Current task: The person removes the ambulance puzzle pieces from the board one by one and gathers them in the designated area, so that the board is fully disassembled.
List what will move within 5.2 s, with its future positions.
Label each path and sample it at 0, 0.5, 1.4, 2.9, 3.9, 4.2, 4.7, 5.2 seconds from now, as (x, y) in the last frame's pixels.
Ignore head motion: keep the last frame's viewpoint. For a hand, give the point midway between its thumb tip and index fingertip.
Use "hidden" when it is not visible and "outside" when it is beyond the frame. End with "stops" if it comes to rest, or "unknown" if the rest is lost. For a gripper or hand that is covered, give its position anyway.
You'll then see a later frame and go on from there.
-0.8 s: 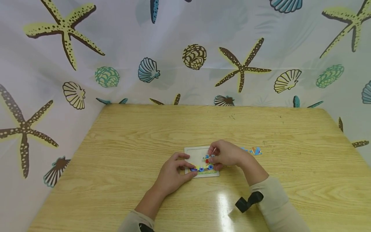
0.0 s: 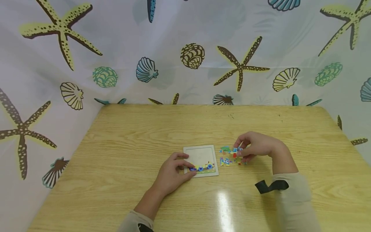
puzzle piece with red cross and blue windows: (236, 153) (250, 157) (257, 160) stops
corner puzzle piece with purple-blue bumper: (192, 169) (192, 169) (192, 169) (192, 169) (191, 167) (191, 166) (202, 167) (223, 167)
right hand: (222, 149) (235, 153) (224, 150) (182, 162) (181, 162) (181, 162) (192, 160) (209, 160)

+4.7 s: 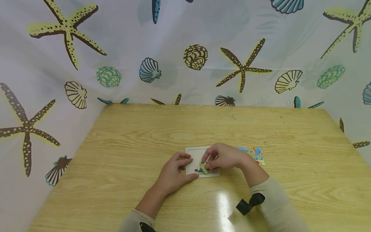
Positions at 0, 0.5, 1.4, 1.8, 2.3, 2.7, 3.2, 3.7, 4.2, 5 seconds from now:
corner puzzle piece with purple-blue bumper: (203, 168) (224, 168) (227, 174) stops
edge puzzle piece with blue wheel and two tabs: (200, 171) (200, 171) (200, 171) (200, 171) (200, 171) (202, 170) (205, 167) (221, 167) (236, 171) (245, 174)
right hand: (194, 160) (211, 160) (213, 166) (203, 161) (193, 164) (193, 164) (196, 162) (207, 162) (220, 165) (228, 166)

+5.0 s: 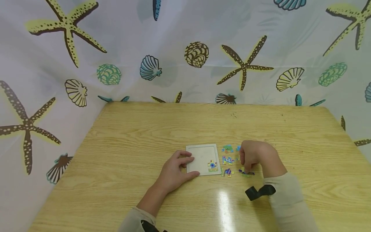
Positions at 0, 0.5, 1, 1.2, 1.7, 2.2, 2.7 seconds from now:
corner puzzle piece with blue wheel: (213, 166) (213, 166) (213, 166) (212, 166) (212, 162) (226, 162) (244, 161)
right hand: (229, 164) (211, 158) (201, 160) (200, 161) (198, 159) (211, 158) (227, 157)

